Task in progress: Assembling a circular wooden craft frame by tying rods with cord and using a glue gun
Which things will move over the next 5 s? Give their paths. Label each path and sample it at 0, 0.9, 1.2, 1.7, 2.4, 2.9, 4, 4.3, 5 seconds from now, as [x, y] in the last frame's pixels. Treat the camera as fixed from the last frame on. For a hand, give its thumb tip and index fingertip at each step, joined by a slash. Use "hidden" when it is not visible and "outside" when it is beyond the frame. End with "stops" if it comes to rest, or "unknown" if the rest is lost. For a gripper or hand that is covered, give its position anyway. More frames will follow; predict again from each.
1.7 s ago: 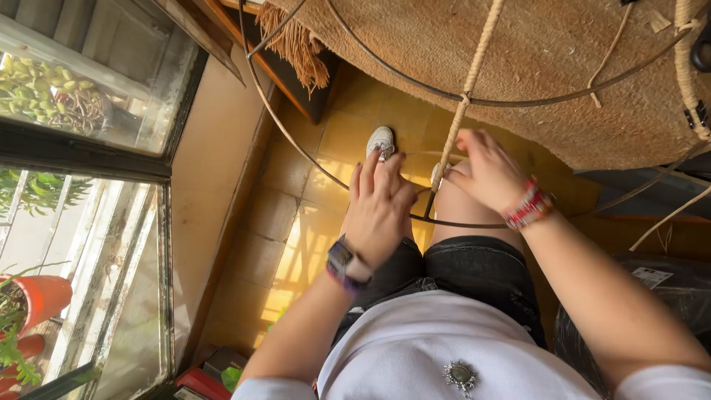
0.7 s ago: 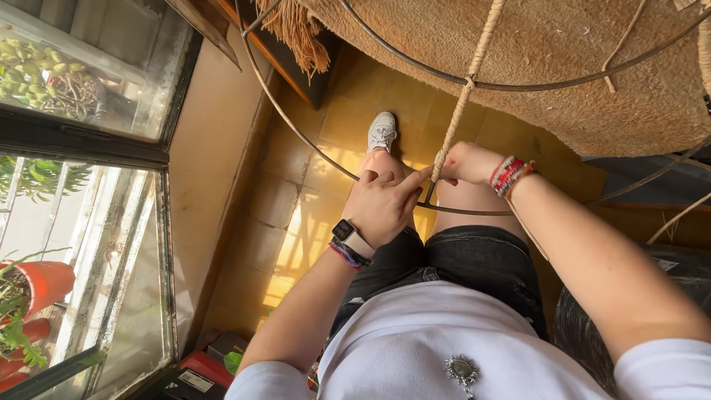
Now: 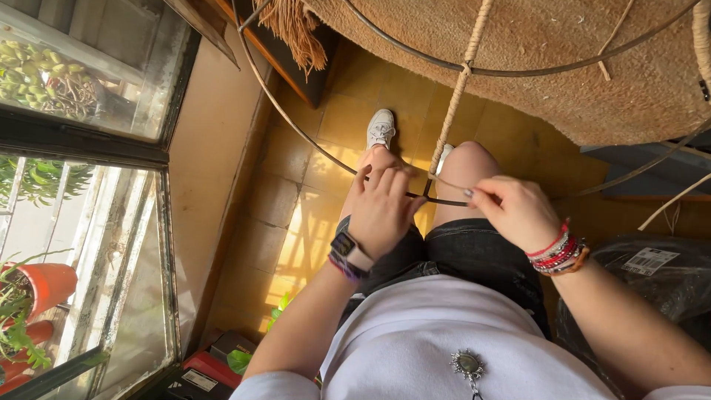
beige wrapping cord: [442, 182] [443, 199] [442, 181] [434, 173] [425, 182] [435, 192] [427, 188] [439, 196] [432, 182]
left hand: [429, 199]/[413, 177] [464, 251]/[454, 258] [421, 192]/[410, 185] [409, 175]/[407, 176] [373, 198]/[371, 198] [452, 252]/[457, 236] [411, 208]/[396, 211] [437, 226]/[427, 222] [422, 185]/[422, 179]
right hand: [465, 192]/[470, 202] [457, 203]/[434, 194] [470, 184]/[477, 190] [419, 153]/[422, 137] [435, 189]/[434, 177] [440, 199]/[423, 194] [467, 185]/[464, 170] [449, 206]/[439, 195] [422, 175]/[434, 175]

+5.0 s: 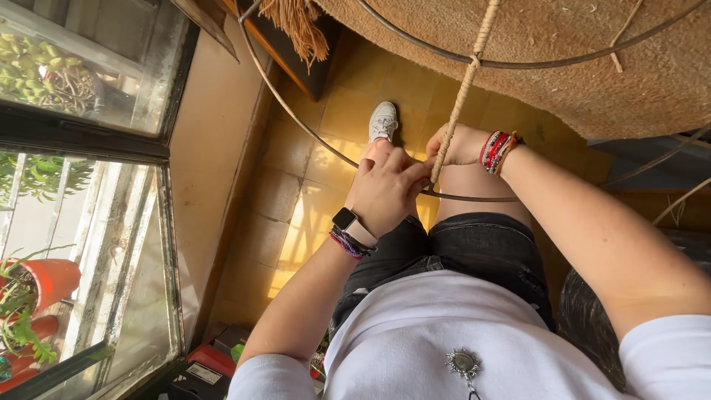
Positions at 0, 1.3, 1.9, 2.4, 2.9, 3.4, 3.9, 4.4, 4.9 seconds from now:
beige wrapping cord: [435, 176] [439, 194] [433, 183] [434, 183] [439, 205] [435, 189] [441, 184] [436, 176] [432, 188]
left hand: [426, 179]/[426, 173] [450, 230]/[434, 224] [420, 194]/[411, 184] [418, 179]/[406, 179] [418, 208]/[418, 189] [428, 196]/[429, 190] [430, 194]/[421, 180] [422, 175]/[424, 172] [434, 204]/[426, 209]
right hand: [425, 169]/[437, 169] [453, 206]/[431, 194] [439, 187]/[458, 190] [462, 165]/[466, 166] [438, 203]/[433, 216] [439, 197]/[433, 202] [468, 182]/[485, 191] [439, 157]/[438, 160] [446, 196]/[434, 188]

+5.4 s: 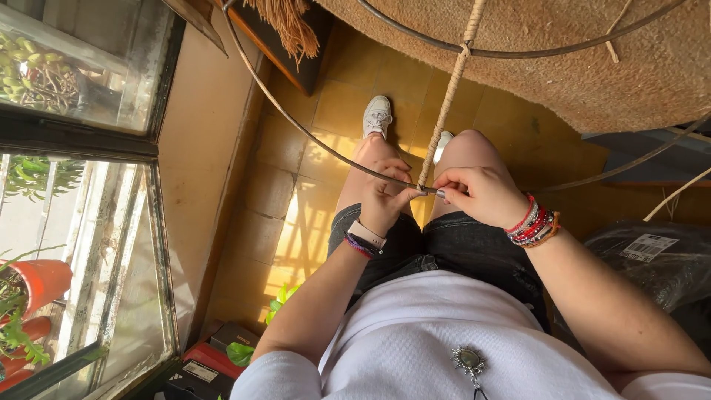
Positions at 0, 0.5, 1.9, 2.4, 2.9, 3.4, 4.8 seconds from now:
round wire lampshade frame: [464, 51] [467, 53] [464, 51] [461, 55] [452, 59] [452, 60] outside
left hand: [423, 190]/[412, 183] [429, 193]/[429, 185] [411, 189]/[413, 192] [417, 189]/[420, 190] [422, 182]/[426, 191] [420, 187]/[418, 196] [411, 192]/[410, 189]
right hand: [445, 192]/[439, 190] [442, 197]/[431, 175] [437, 190]/[432, 188] [438, 192]/[432, 190] [436, 194]/[428, 174] [435, 174]/[431, 169] [636, 3]/[631, 5]

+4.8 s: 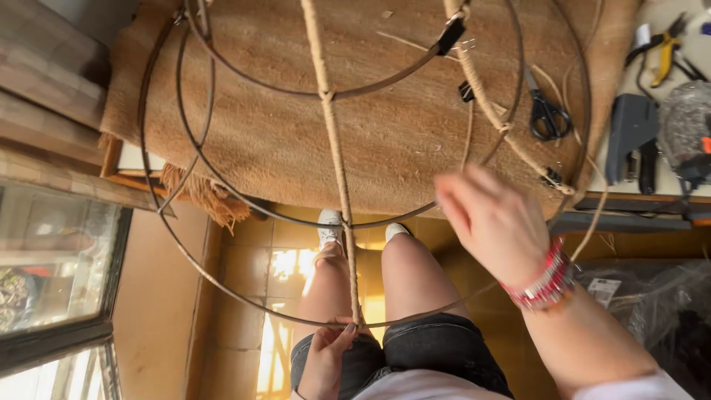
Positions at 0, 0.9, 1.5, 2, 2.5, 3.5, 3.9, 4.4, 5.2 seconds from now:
round wire lampshade frame: [350, 122] [363, 115] [380, 178] [383, 183] [375, 177] [338, 34] outside outside outside
beige wrapping cord: [355, 309] [363, 303] [371, 292] [374, 293] [371, 271] [255, 179] stops
black binder clip: [450, 37] [429, 67] [390, 279] [375, 293] [366, 301] [237, 230] stops
left hand: [355, 326]/[354, 322] [359, 326]/[360, 324] [361, 319]/[359, 315] [362, 322]/[361, 314] [362, 319]/[363, 317] outside outside outside outside
right hand: [442, 192]/[441, 191] [443, 68]/[426, 66] [390, 290]/[373, 277] [378, 311]/[359, 296] [367, 319]/[356, 288] outside outside outside outside

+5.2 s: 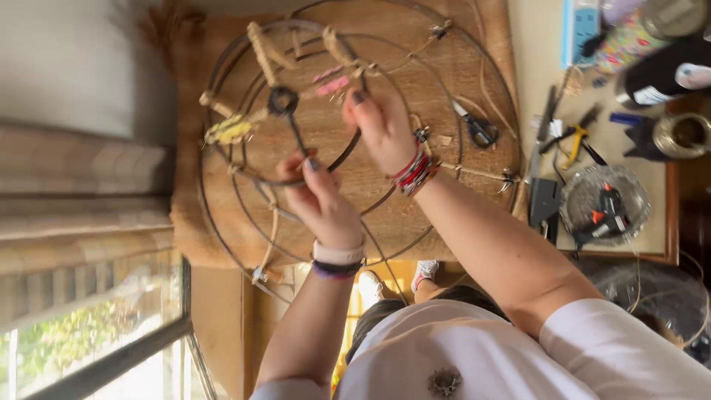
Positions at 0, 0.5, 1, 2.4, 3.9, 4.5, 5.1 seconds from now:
silver table knife: [541, 133] [541, 133] [541, 133] [553, 130] [438, 195] [413, 169] [465, 186]
left hand: [307, 163]/[308, 159] [336, 166]/[326, 153] [356, 246]/[341, 225] [487, 282]/[500, 252] [276, 207]/[241, 161] [249, 210]/[213, 163] [344, 181]/[317, 181]
right hand: [354, 92]/[354, 126] [366, 89]/[376, 118] [425, 188]/[423, 158] [527, 185]/[534, 173] [423, 241]/[443, 228] [417, 226]/[432, 189] [467, 226]/[461, 199]

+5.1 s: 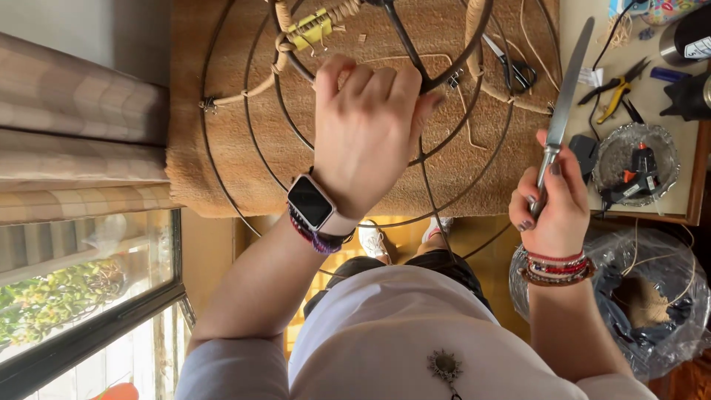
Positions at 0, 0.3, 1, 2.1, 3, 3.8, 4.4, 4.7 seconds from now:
silver table knife: [562, 113] [495, 165] hidden [469, 132] [555, 198] [482, 122] [482, 122] hidden
left hand: [447, 89]/[409, 91] [395, 93]/[405, 86] [415, 208]/[382, 147] [396, 210]/[391, 170] [413, 212]/[418, 199] [581, 238]/[589, 233] [690, 313]/[699, 314] [695, 333]/[708, 333]
right hand: [548, 165]/[542, 135] [505, 216]/[505, 188] [442, 204]/[437, 150] [494, 189]/[481, 135] [550, 241]/[566, 211] [558, 236]/[562, 221] [635, 325]/[649, 322] [650, 311]/[648, 311]

